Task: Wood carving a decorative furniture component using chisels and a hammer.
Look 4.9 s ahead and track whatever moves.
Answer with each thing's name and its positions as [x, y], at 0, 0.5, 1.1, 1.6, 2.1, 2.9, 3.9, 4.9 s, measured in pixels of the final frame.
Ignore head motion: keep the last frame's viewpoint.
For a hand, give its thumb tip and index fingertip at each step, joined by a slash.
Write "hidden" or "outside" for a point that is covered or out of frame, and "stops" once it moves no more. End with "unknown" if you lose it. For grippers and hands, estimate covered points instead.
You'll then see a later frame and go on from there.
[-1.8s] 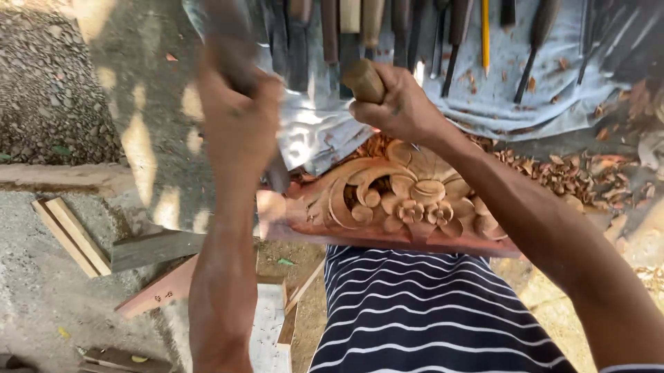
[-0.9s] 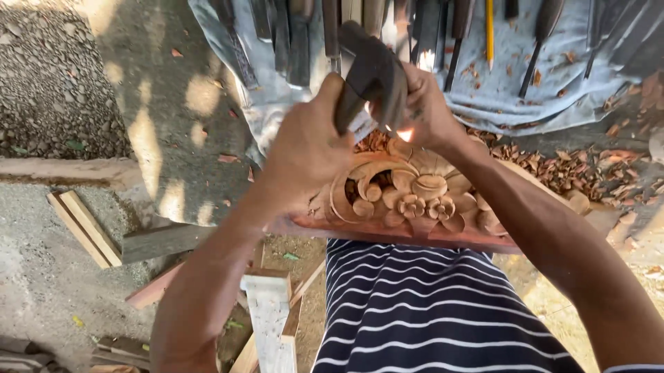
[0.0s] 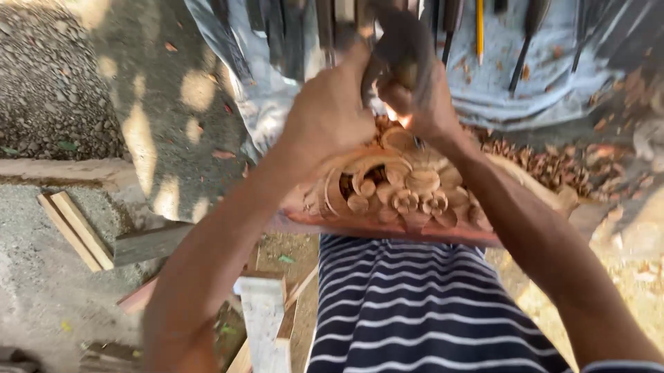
dark claw hammer: [386, 60] [353, 35] [393, 48] [458, 54] outside hidden hidden [599, 77]
narrow wooden-handled gouge: [409, 95] [409, 81] [412, 90] [613, 130] [547, 128] hidden [552, 94] [520, 110]
left hand: [360, 86]/[350, 46] [370, 89]/[368, 35] [371, 78]/[368, 38] [462, 98]/[475, 51] outside [654, 114]/outside [573, 85]/outside [565, 83]/[658, 15]
right hand: [392, 79]/[393, 32] [383, 75]/[389, 60] [397, 77]/[390, 66] [636, 103]/[659, 98] [610, 102]/[603, 96] [576, 83]/[594, 75] [546, 75]/[547, 80] [527, 81]/[529, 91]

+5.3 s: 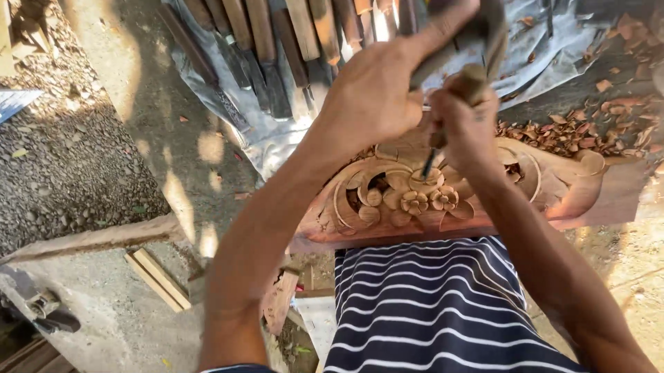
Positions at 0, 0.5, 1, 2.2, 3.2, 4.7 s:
dark claw hammer: [438, 60] [225, 217] [201, 227] [570, 41] [527, 75] [458, 67]
narrow wooden-handled gouge: [451, 116] [524, 171] [453, 200] [523, 77] hidden [450, 116]
left hand: [412, 98]/[449, 26] [247, 212]/[209, 187] [216, 225]/[168, 214] [549, 55]/[587, 29] [508, 83]/[552, 27] [438, 98]/[491, 16]
right hand: [433, 96]/[442, 97] [493, 162]/[514, 177] [437, 221]/[440, 193] [473, 77]/[489, 68] [469, 77]/[483, 76] [435, 92]/[445, 99]

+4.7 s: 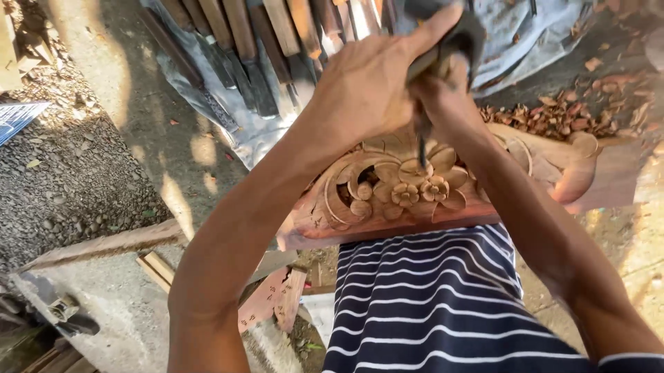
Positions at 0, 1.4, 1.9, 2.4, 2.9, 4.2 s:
dark claw hammer: [427, 60] [200, 240] [172, 174] [284, 119] [208, 176] [208, 237]
narrow wooden-handled gouge: [431, 109] [410, 96] [352, 96] [363, 110] [564, 156] [496, 203]
left hand: [412, 92]/[453, 6] [213, 230]/[170, 220] [194, 169]/[110, 130] [285, 131]/[251, 57] [235, 175]/[188, 146] [217, 228]/[178, 223]
right hand: [415, 86]/[425, 92] [360, 89]/[376, 106] [293, 108]/[313, 114] [314, 99]/[322, 107] [522, 141]/[520, 149] [483, 221]/[541, 166]

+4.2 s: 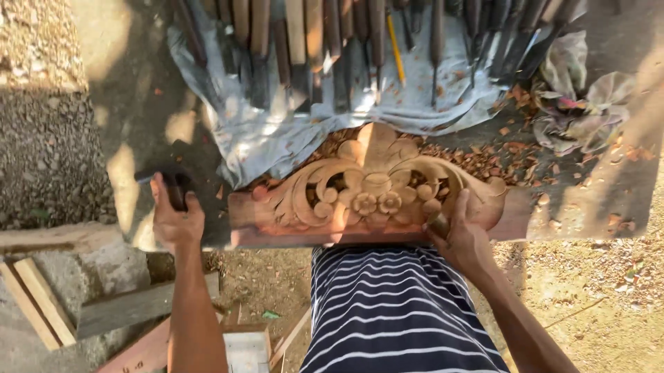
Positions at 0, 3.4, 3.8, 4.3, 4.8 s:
dark claw hammer: [177, 197] [193, 192] [184, 195] [175, 196] [175, 196]
narrow wooden-handled gouge: [440, 224] [421, 28] stops
left hand: [189, 192]/[155, 170] [185, 190]/[157, 170] [178, 179]/[151, 161] [308, 35]/outside outside

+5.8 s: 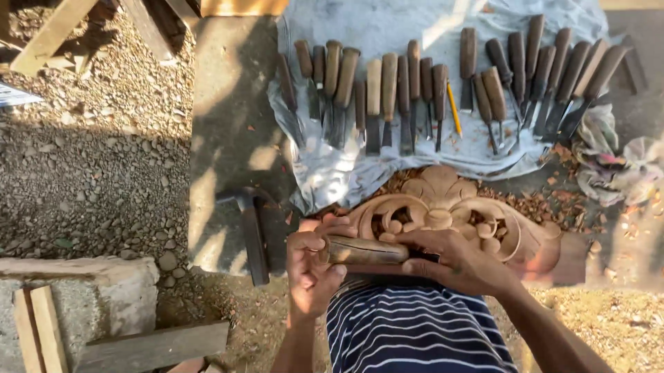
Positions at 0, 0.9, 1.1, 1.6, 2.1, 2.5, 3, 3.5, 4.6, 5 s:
dark claw hammer: [252, 228] [252, 228] [252, 228] [252, 228] [252, 228] [252, 228] [252, 228] [244, 228] [413, 372] [422, 358]
wide gouge with cracked wooden handle: [379, 252] [386, 253] [392, 249] [387, 247] [394, 259] [403, 262] [380, 301] [400, 288] [425, 231] [421, 231]
left hand: [355, 271]/[330, 247] [398, 265]/[395, 240] [400, 260]/[396, 234] [397, 256]/[393, 229] [398, 271]/[399, 242] [398, 284]/[401, 250] [384, 317]/[383, 275] [256, 229]/[226, 224] [418, 358]/[403, 355] [423, 337]/[409, 338]
right hand: [407, 268]/[393, 233] [403, 258]/[387, 245] [406, 261]/[391, 249] [407, 266]/[392, 252] [415, 269]/[405, 265] [438, 250]/[420, 244] [393, 307]/[366, 256] [398, 309]/[384, 270] [430, 261]/[410, 240] [426, 262]/[406, 242]

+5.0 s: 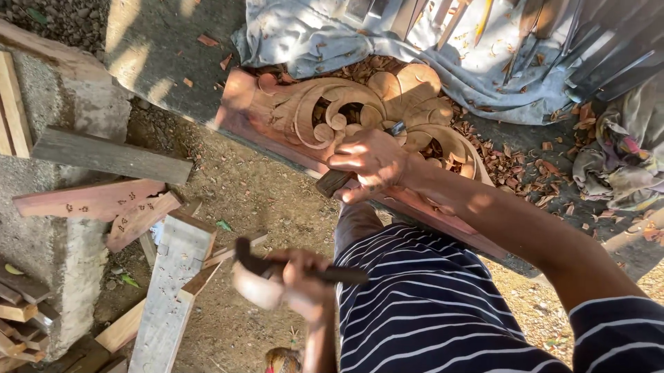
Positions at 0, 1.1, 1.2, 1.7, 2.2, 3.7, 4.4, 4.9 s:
dark claw hammer: [285, 273] [342, 211] [330, 211] [295, 228] [339, 214] [325, 210] [301, 248] [307, 223]
wide gouge with cracked wooden handle: [356, 163] [362, 158] [367, 151] [371, 154] [380, 160] [375, 150] [374, 174] [363, 158]
left hand: [298, 257]/[285, 251] [315, 210]/[313, 215] [329, 209]/[329, 217] [309, 205]/[311, 205] [346, 213]/[338, 210] [349, 200]/[347, 202] [310, 239]/[306, 238] [328, 215]/[316, 216]
right hand: [343, 195]/[338, 166] [352, 182]/[345, 155] [356, 183]/[352, 159] [360, 182]/[355, 157] [368, 178]/[363, 153] [355, 137]/[364, 139] [350, 168]/[352, 168] [342, 142]/[354, 153]

